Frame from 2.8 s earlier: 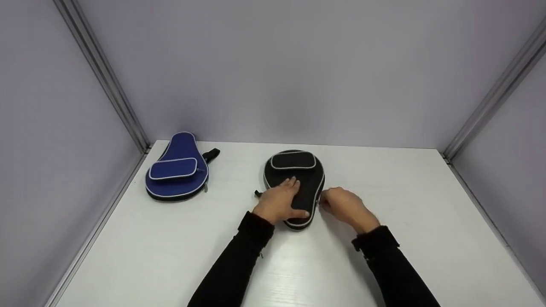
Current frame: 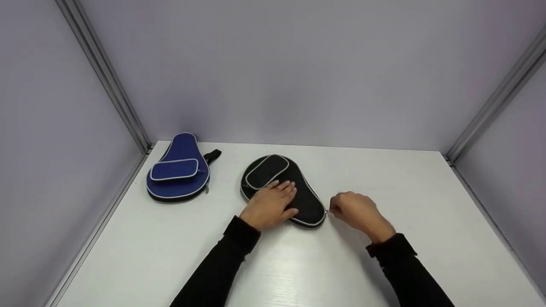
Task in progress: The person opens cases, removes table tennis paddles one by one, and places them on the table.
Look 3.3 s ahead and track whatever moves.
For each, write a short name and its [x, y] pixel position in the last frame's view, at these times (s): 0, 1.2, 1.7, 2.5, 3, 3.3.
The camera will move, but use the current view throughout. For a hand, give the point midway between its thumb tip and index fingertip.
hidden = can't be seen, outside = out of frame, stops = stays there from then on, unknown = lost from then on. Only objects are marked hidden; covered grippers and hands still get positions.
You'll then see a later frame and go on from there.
left hand: [297, 198] [298, 199] [299, 195] [299, 195] [300, 190] [306, 187]
right hand: [334, 210] [336, 208] [336, 210] [322, 214] [316, 216] [316, 217]

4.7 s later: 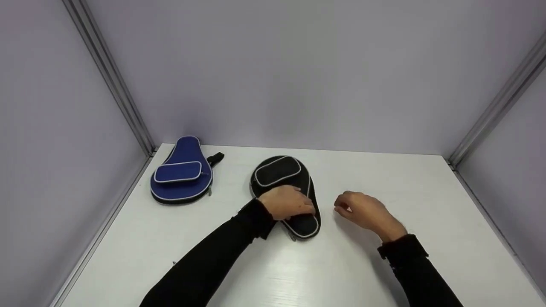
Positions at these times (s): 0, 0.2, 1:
right hand: [336, 208] [333, 206] [323, 201]

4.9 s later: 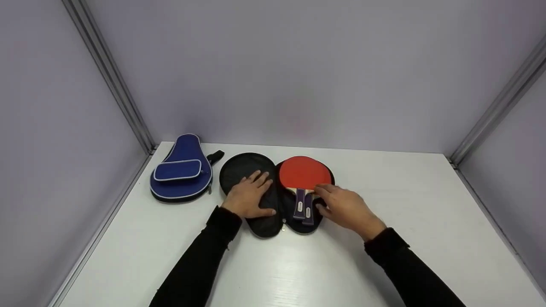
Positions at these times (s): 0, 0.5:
right hand: [317, 196] [300, 207]

